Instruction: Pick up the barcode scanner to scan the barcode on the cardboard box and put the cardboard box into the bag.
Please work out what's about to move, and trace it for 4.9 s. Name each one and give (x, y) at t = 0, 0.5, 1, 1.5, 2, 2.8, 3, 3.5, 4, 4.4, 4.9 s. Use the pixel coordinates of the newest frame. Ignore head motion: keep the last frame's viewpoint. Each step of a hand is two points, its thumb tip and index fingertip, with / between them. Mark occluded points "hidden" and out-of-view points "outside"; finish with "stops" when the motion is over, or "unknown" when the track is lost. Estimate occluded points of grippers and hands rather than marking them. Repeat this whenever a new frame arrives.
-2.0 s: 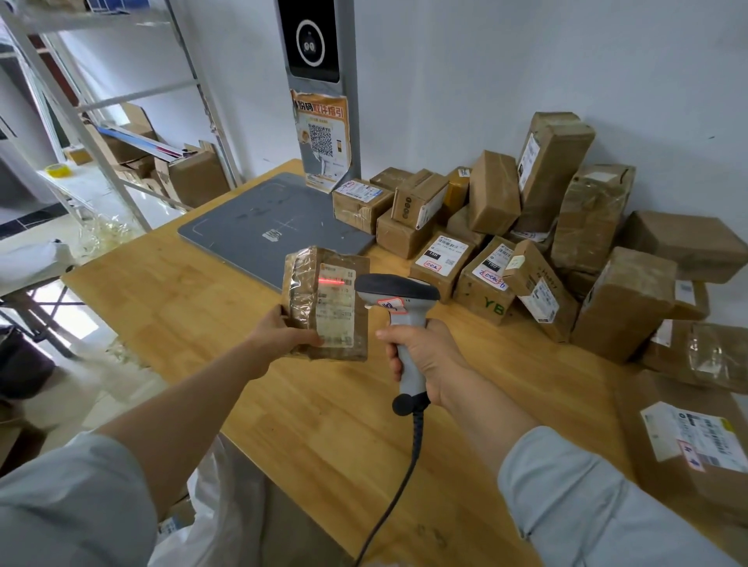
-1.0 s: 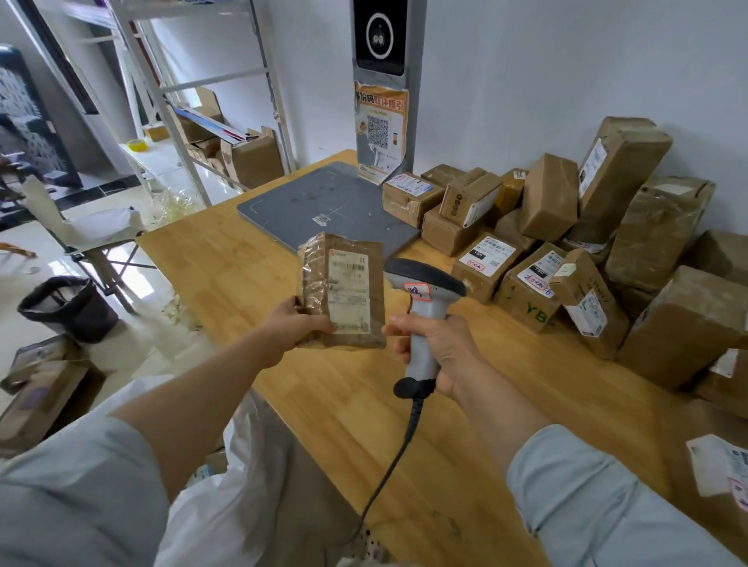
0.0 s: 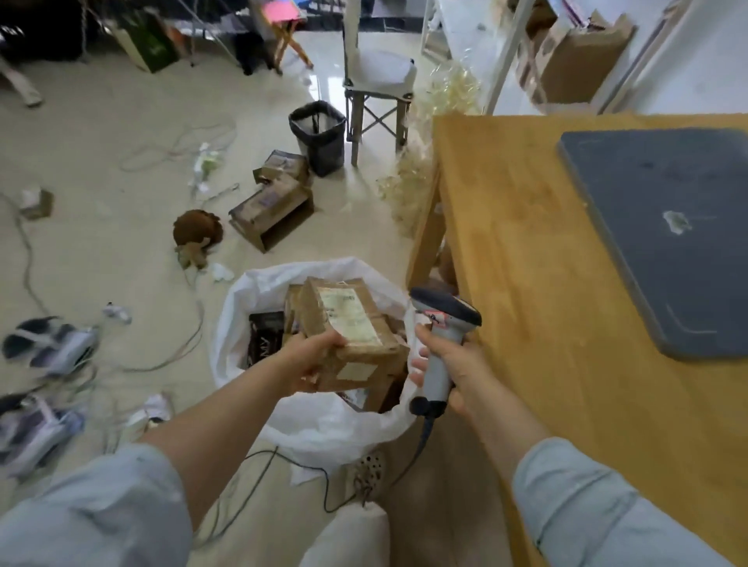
gray and black barcode scanner: (442, 345) (423, 325) (426, 319) (486, 334) outside outside outside outside outside outside outside
shiny taped box with yellowish label: (347, 332) (333, 322) (338, 328) (331, 333) stops
left hand: (346, 341)/(334, 341) (350, 346)/(315, 316) (351, 353)/(315, 326) (419, 306)/(398, 274) outside outside outside outside outside outside outside
right hand: (410, 324)/(418, 335) (397, 315)/(403, 325) (402, 306)/(406, 318) (461, 309)/(457, 328) outside outside outside outside outside outside outside

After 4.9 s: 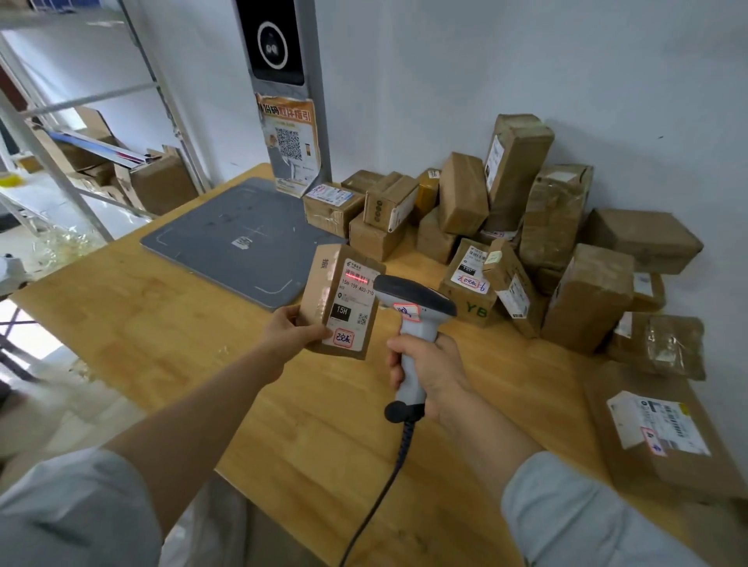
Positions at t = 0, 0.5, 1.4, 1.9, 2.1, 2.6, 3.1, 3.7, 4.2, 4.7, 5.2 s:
gray and black barcode scanner: (415, 340) (400, 340) (235, 426) (82, 471) (37, 487) (114, 461) (169, 461) (57, 436) (76, 431) (91, 437) (86, 423)
small box with white 15R label: (341, 300) (326, 300) (87, 457) outside outside outside outside stops
large white woven bag: (199, 532) (199, 532) (199, 532) (199, 532) (199, 532) (199, 532) outside outside outside outside outside
left hand: (332, 335)/(313, 314) (316, 337)/(296, 316) (96, 475)/(87, 484) outside outside outside outside outside outside outside outside
right hand: (386, 351)/(393, 354) (371, 352)/(380, 355) (202, 447)/(207, 442) (49, 511)/(57, 496) (13, 526)/(18, 513) (91, 486)/(123, 464) (148, 487)/(176, 471) (47, 460)/(49, 449) (61, 446)/(73, 432) (79, 454)/(90, 437) (74, 438)/(82, 420)

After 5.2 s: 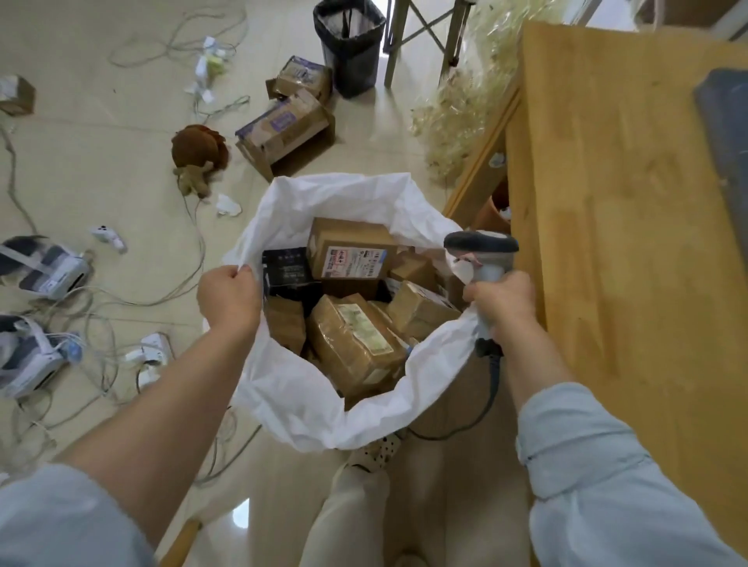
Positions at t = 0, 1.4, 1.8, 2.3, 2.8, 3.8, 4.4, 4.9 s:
gray and black barcode scanner: (486, 283) outside hidden hidden hidden outside hidden hidden
large white woven bag: (348, 310) (416, 485) stops
left hand: (240, 271)/(248, 290) outside outside unknown
right hand: (467, 285)/(486, 275) outside unknown

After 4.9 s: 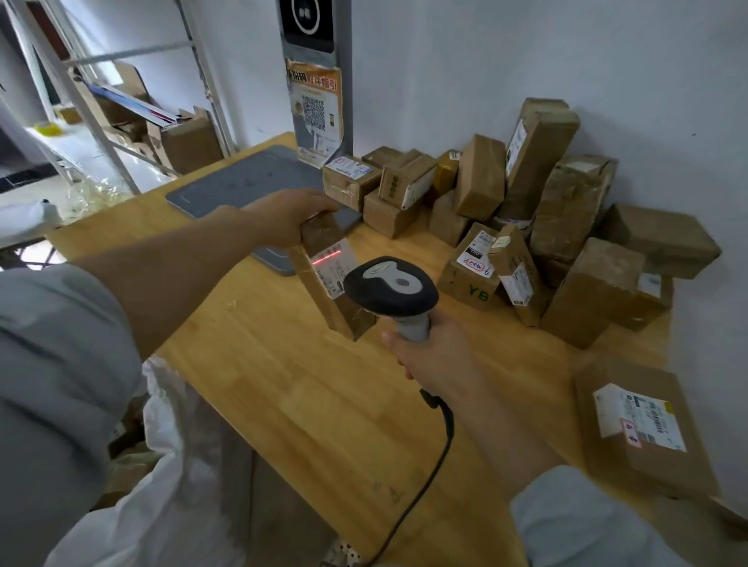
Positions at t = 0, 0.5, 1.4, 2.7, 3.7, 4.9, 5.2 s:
gray and black barcode scanner: (409, 319) (386, 326) (276, 374) (465, 347) (677, 463) (451, 317) (417, 306)
narrow tape-wrapped cardboard box: (334, 276) (310, 279) (63, 367) hidden hidden hidden hidden
wide flat box with yellow-marked label: (643, 423) (643, 423) (643, 423) (643, 423) (580, 401) (375, 240) (334, 218)
left hand: (309, 234)/(337, 202) (283, 239)/(312, 200) (38, 368)/(9, 389) (408, 314)/(413, 286) (604, 463)/(595, 422) (347, 243)/(338, 231) (307, 227)/(292, 214)
right hand: (383, 329)/(395, 318) (363, 337)/(376, 331) (245, 388)/(253, 393) (435, 342)/(440, 348) (655, 432)/(662, 445) (417, 309)/(422, 316) (383, 303)/(395, 311)

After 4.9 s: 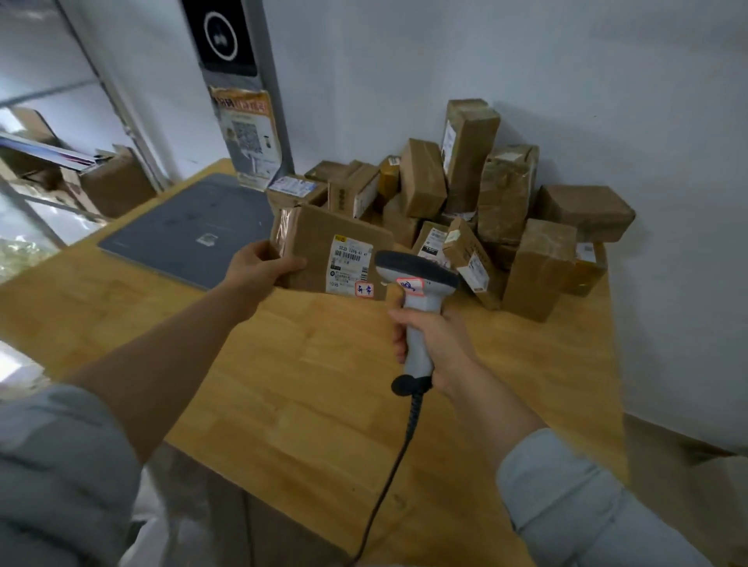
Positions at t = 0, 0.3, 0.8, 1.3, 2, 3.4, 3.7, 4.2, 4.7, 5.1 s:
gray and black barcode scanner: (418, 314) (385, 310) (369, 304) (268, 337) (114, 429) (501, 309) (515, 310) (474, 295) (418, 292) (399, 289)
wide flat box with yellow-marked label: (332, 254) (283, 240) (261, 245) (73, 327) outside hidden hidden hidden hidden hidden
thin cardboard box printed Happy: (473, 262) (473, 262) (473, 262) (473, 262) hidden (465, 251) (467, 256) (418, 239) (356, 228) (335, 227)
left hand: (304, 261)/(292, 251) (261, 253)/(242, 242) (241, 256)/(220, 244) (50, 333)/(52, 363) outside (454, 240)/(441, 249) (455, 243)/(445, 245) (382, 251)/(378, 242) (314, 249)/(308, 240) (292, 250)/(286, 241)
right hand: (385, 313)/(391, 319) (351, 314)/(365, 320) (335, 311)/(347, 314) (235, 352)/(245, 356) (85, 457)/(90, 452) (473, 306)/(478, 306) (486, 308)/(493, 306) (446, 296)/(451, 295) (389, 295)/(395, 296) (367, 294)/(374, 298)

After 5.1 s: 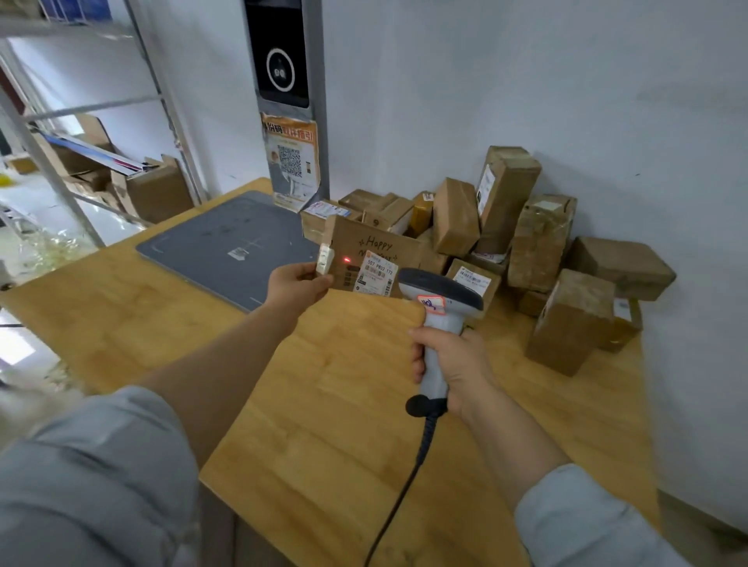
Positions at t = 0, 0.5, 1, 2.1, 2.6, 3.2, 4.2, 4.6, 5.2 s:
gray and black barcode scanner: (438, 334) (406, 343) (215, 410) (180, 417) (374, 349) (526, 354) (461, 367) (424, 353) (389, 343)
thin cardboard box printed Happy: (372, 260) (296, 267) outside hidden hidden hidden hidden hidden hidden
cardboard box with green YB letters: (471, 288) (471, 288) (471, 288) (471, 288) (471, 288) (466, 292) (407, 355) (348, 306) (309, 298)
left hand: (330, 280)/(323, 270) (280, 290)/(276, 286) outside/(2, 486) (108, 429)/(83, 423) (330, 336)/(325, 313) (492, 323)/(450, 276) (386, 358)/(376, 352) (336, 333)/(326, 316) (297, 326)/(286, 311)
right hand: (405, 336)/(412, 341) (373, 344)/(378, 346) (181, 428)/(185, 425) (152, 434)/(157, 430) (345, 354)/(350, 352) (500, 352)/(504, 349) (432, 367)/(441, 358) (397, 336)/(399, 355) (357, 333)/(365, 352)

